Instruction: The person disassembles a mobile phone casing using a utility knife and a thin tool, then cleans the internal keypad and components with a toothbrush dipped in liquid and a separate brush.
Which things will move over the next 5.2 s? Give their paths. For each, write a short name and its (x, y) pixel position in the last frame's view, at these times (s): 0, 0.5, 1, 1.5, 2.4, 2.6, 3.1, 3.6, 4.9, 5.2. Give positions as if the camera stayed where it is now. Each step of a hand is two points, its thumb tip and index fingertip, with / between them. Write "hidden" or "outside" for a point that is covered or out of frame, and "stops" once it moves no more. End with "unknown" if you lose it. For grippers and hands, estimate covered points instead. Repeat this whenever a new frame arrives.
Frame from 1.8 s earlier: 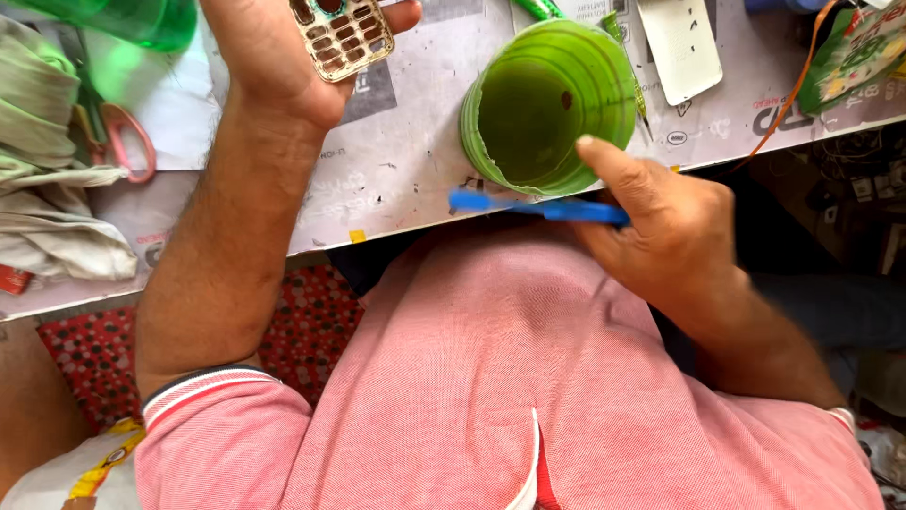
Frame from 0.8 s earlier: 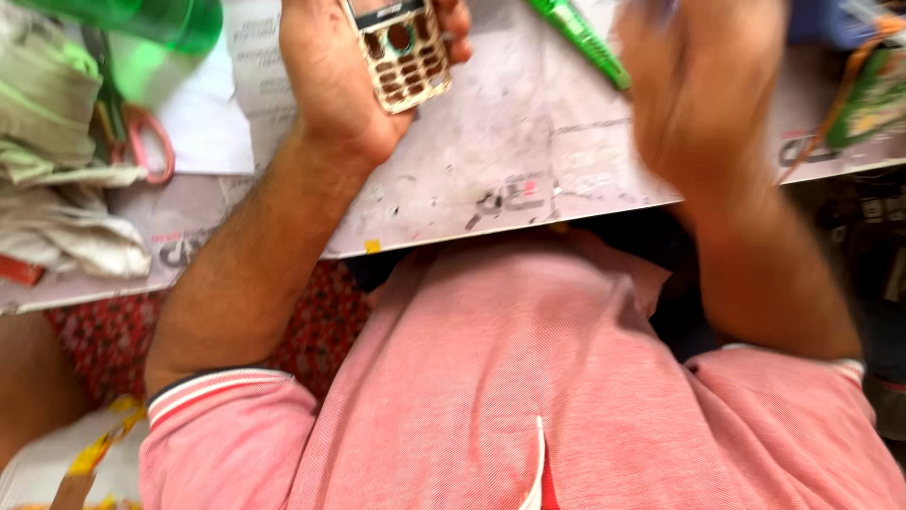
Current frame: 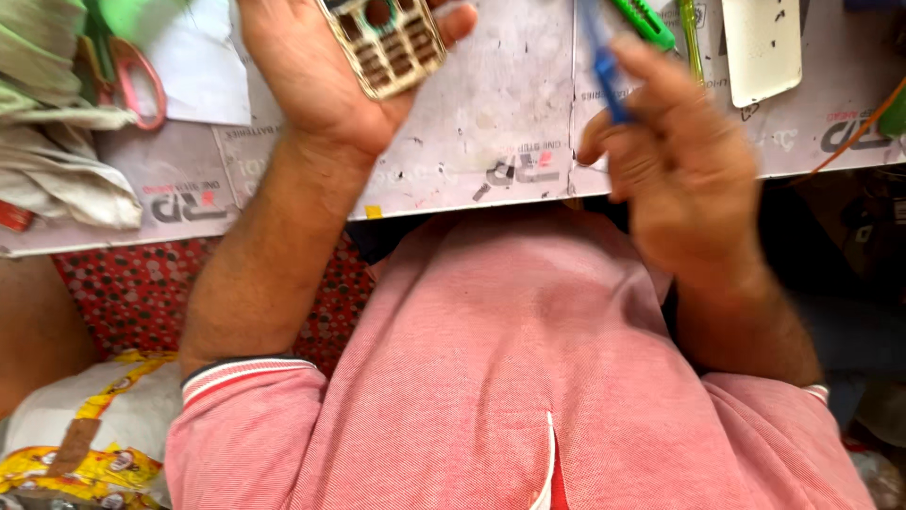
gold phone front casing: (382, 38) (392, 36) (401, 33) (410, 30) (403, 22) (408, 21) (409, 24) outside (389, 18) (397, 18)
blue toothbrush: (604, 64) (539, 96) (431, 109) (439, 102) (443, 60) (427, 80) (433, 72) (475, 33) (476, 57) (463, 65)
right hand: (591, 137)/(598, 73) (545, 81)/(516, 61) (499, 143)/(475, 97) (476, 145)/(449, 89) (485, 135)/(465, 89) (477, 142)/(464, 93) (483, 124)/(464, 64) (518, 101)/(492, 38) (499, 134)/(485, 81) (494, 128)/(477, 70)

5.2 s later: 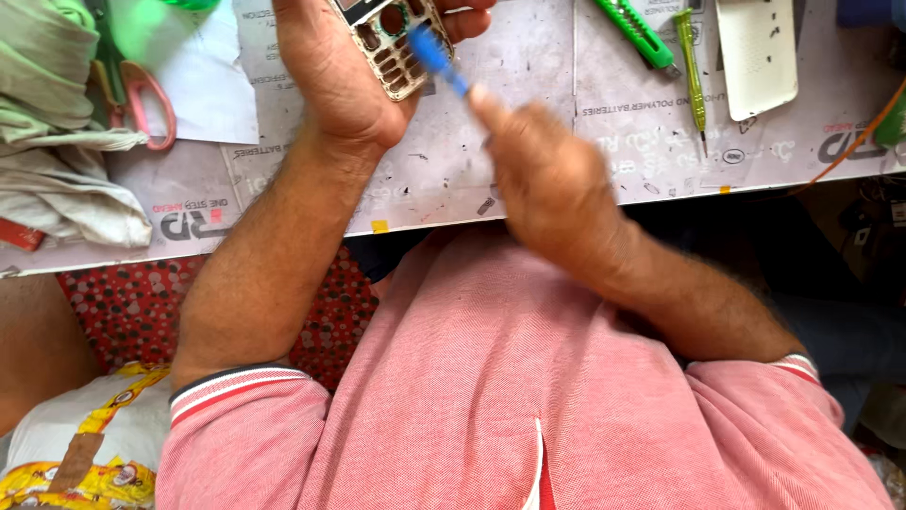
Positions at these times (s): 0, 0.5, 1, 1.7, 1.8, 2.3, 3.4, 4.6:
gold phone front casing: (395, 40) (394, 41) (408, 43) (402, 31) (399, 31) (396, 18) (405, 7) (384, 12)
blue toothbrush: (460, 85) (455, 75) (421, 77) (431, 103) (422, 81) (420, 62) (444, 106) (431, 116)
left hand: outside outside outside outside outside outside outside outside/(420, 3)
right hand: (490, 144)/(473, 92) (486, 139)/(465, 90) (461, 144)/(443, 92) (468, 145)/(444, 91) (469, 145)/(443, 88) (467, 135)/(445, 78) (483, 153)/(463, 99) (471, 160)/(442, 103)

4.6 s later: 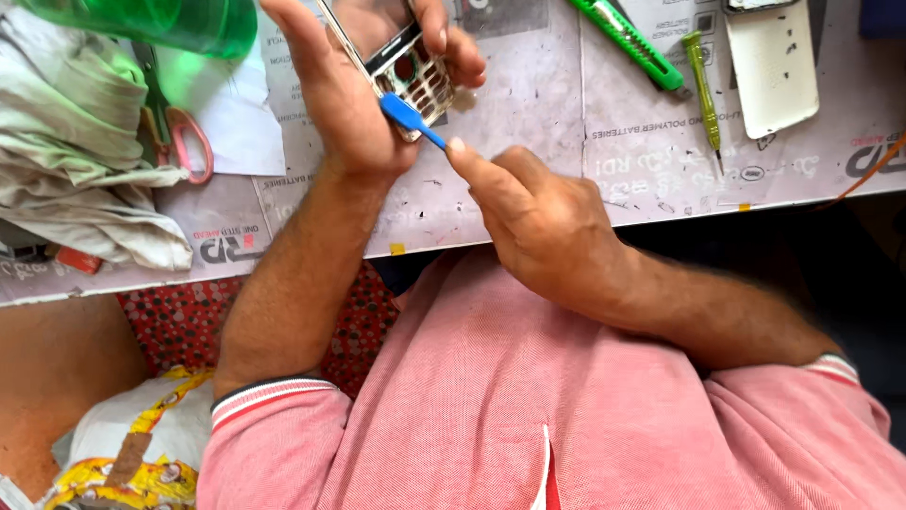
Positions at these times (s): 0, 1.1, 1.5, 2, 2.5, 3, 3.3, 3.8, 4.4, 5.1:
gold phone front casing: (391, 57) (394, 62) (388, 60) (397, 57) (374, 40) (369, 51) (387, 59) (409, 52) (402, 40) (403, 36)
blue toothbrush: (440, 143) (433, 111) (436, 101) (440, 94) (471, 113) (489, 181) stops
green utility knife: (630, 42) (630, 42) (630, 42) (630, 42) (630, 42) (610, 31) (622, 21) (559, 77) (492, 122) (492, 123)
left hand: (257, 13)/(425, 45) (267, 16)/outside (269, 9)/outside outside/(433, 1) outside/(396, 16) outside outside outside/(467, 1) outside outside
right hand: (477, 187)/(446, 137) (471, 163)/(450, 120) (465, 166)/(446, 118) (471, 160)/(450, 110) (516, 174)/(499, 123) (619, 83)/(627, 35) (636, 49)/outside (503, 91)/(527, 62) (455, 114)/(480, 85) (458, 113)/(481, 88)

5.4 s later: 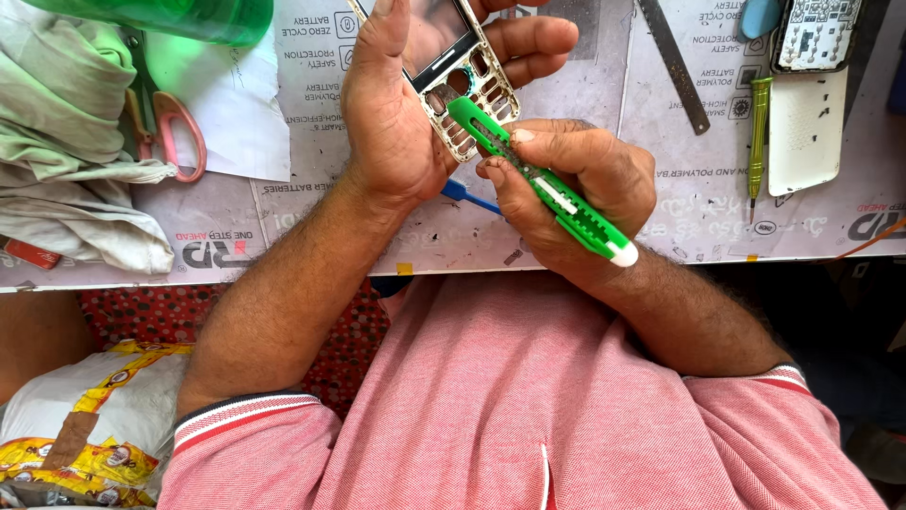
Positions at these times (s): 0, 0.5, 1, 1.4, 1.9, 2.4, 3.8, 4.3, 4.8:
gold phone front casing: (444, 67) (434, 20) (448, 31) (450, 73) (453, 72) (455, 70) (452, 64) (454, 67) (464, 83)
green utility knife: (539, 180) (573, 141) (569, 154) (565, 159) (561, 161) (565, 161) (555, 169) (556, 177) (559, 176)
left hand: outside/(503, 5) outside outside outside/(505, 47) (348, 19)/(513, 33) (343, 17)/(507, 35) (343, 8)/(512, 18) (343, 4)/(509, 26) outside/(508, 64)
right hand: (494, 162)/(529, 139) (528, 138)/(537, 110) (529, 144)/(538, 119) (520, 152)/(534, 128) (519, 150)/(532, 132) (521, 149)/(534, 134) (516, 150)/(530, 133) (511, 160)/(526, 138) (512, 164)/(528, 139)

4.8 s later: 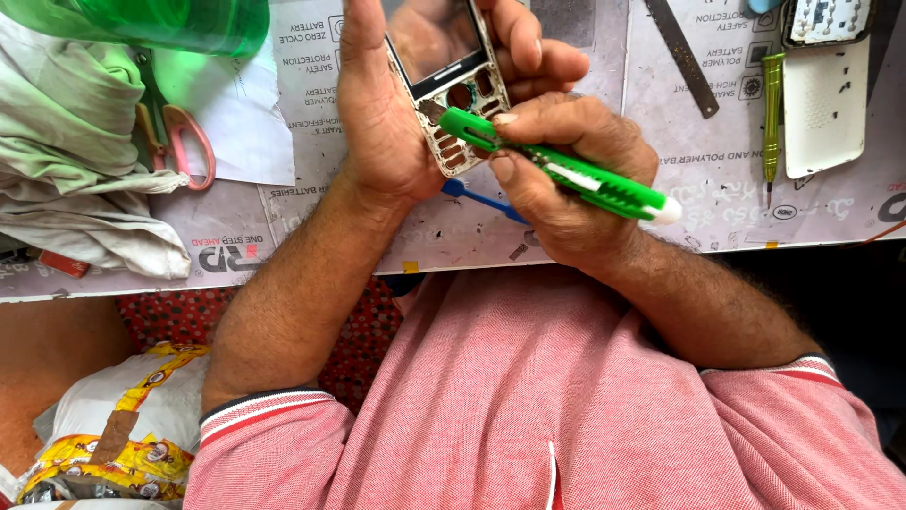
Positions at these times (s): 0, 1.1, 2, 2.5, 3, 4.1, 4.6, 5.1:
gold phone front casing: (447, 74) (463, 78) (472, 102) (476, 114) stops
green utility knife: (556, 164) (572, 137) (590, 155) (567, 155) stops
left hand: outside/(493, 52) outside/(514, 26) (443, 6)/(519, 45) (453, 7)/(517, 69) (455, 9)/(513, 46) (456, 7)/(514, 51) (459, 9)/(516, 43) (462, 10)/(519, 59)
right hand: (502, 156)/(516, 129) (513, 140)/(516, 109) (563, 146)/(578, 130) (551, 165)/(566, 145) (541, 168)/(555, 146) (542, 163)/(557, 150) stops

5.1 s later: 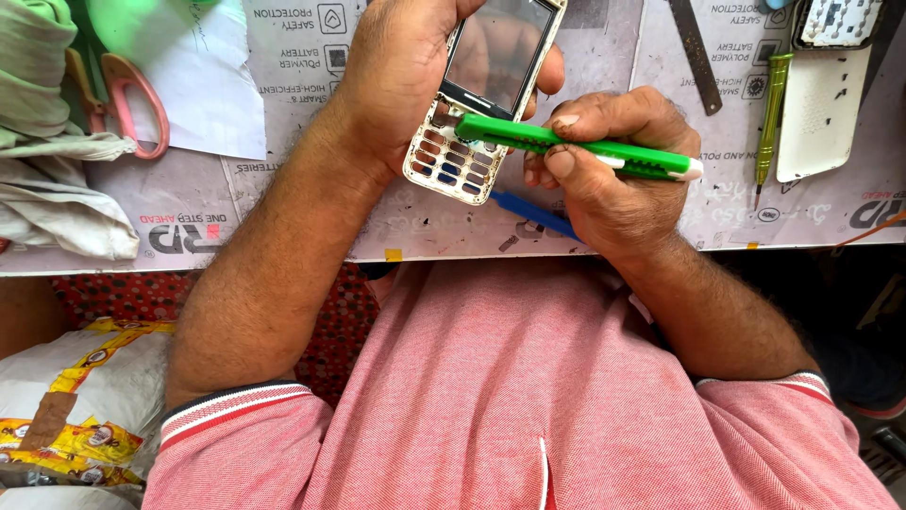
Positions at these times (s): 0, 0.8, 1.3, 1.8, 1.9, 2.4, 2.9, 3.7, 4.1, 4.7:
gold phone front casing: (483, 92) (470, 75) (475, 27) (470, 30) stops
green utility knife: (578, 147) (597, 155) (587, 162) (576, 159) (582, 157) (567, 165) stops
left hand: outside/(537, 28) outside outside outside stops
right hand: (557, 154)/(573, 139) (575, 153)/(596, 132) (571, 158)/(592, 131) (564, 158)/(578, 132) (565, 156)/(580, 131) (560, 158)/(570, 135) stops

